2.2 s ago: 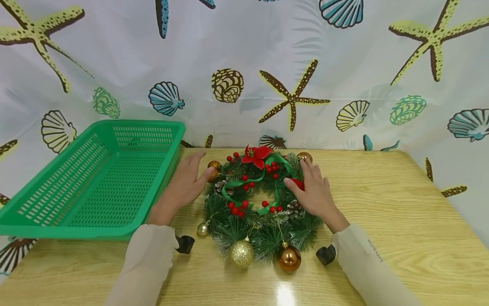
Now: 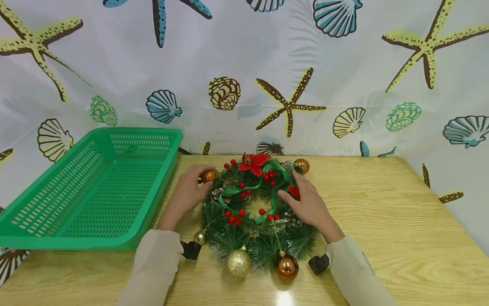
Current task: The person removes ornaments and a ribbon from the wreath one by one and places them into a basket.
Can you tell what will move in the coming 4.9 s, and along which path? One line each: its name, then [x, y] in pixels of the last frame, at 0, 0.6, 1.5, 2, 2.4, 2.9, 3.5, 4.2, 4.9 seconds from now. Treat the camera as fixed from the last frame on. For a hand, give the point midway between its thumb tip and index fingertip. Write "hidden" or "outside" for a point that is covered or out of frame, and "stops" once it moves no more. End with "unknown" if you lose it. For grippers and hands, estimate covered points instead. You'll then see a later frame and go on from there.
small orange glitter ball ornament: [209, 176] [212, 169] [185, 163] [157, 160] [134, 158] [125, 158] [129, 171] [146, 188] [146, 188]
left hand: [204, 173] [208, 167] [184, 162] [158, 159] [138, 157] [129, 156] [130, 170] [133, 173] [131, 166]

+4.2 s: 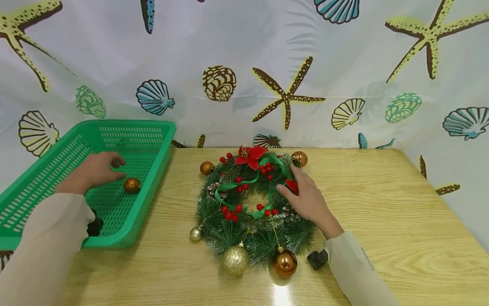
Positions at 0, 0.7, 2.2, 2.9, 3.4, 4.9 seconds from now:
small shiny pale gold ball ornament: [196, 235] [196, 235] [196, 235] [196, 235] [194, 235] [189, 219]
left hand: [125, 168] [122, 161] [177, 177] [189, 212] [192, 220] [187, 212]

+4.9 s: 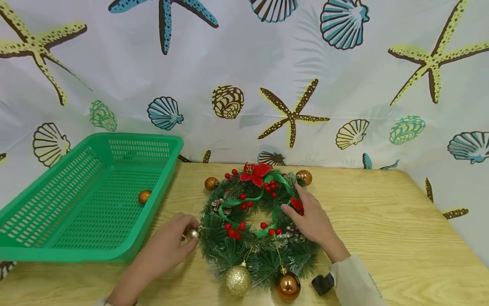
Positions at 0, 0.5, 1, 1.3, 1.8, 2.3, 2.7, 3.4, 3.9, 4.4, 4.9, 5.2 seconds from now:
small shiny pale gold ball ornament: [193, 234] [196, 223] [195, 213] [197, 208] [194, 202] [174, 188] [150, 179] [115, 158] [113, 169] [118, 175] [121, 175] [112, 201]
left hand: [191, 226] [194, 217] [194, 209] [196, 203] [193, 197] [174, 185] [154, 177] [122, 157] [119, 167] [123, 172] stops

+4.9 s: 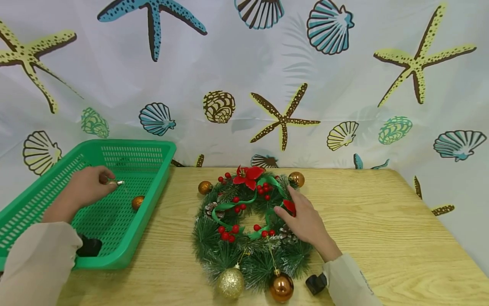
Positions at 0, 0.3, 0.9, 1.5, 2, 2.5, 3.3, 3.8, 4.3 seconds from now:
small shiny pale gold ball ornament: [112, 183] [102, 209] stops
left hand: [117, 179] [117, 180] [121, 173] [137, 161] [168, 156] [190, 164] [197, 177] [199, 180] [199, 182]

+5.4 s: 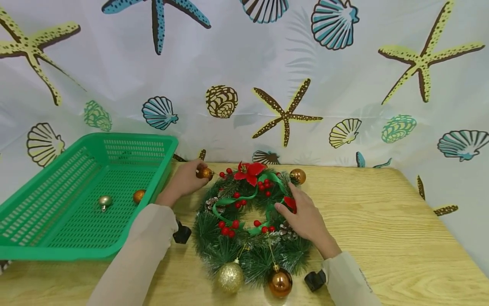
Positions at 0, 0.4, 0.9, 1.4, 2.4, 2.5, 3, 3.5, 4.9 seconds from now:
small orange glitter ball ornament: [203, 172] [205, 170] [204, 164] [196, 157] [157, 158] [152, 160] [130, 164] [112, 166] [108, 177]
left hand: [199, 172] [200, 168] [198, 163] [192, 156] [160, 156] [155, 158] [136, 161] [121, 162] [115, 172]

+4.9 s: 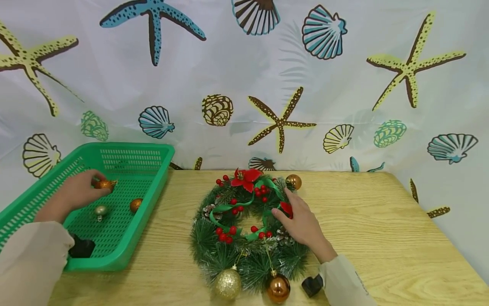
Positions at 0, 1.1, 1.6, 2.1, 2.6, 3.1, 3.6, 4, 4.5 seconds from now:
small orange glitter ball ornament: [105, 185] [146, 190] stops
left hand: [111, 180] [114, 179] [121, 170] [145, 166] [174, 174] [199, 200] [216, 225] [225, 237] [230, 255]

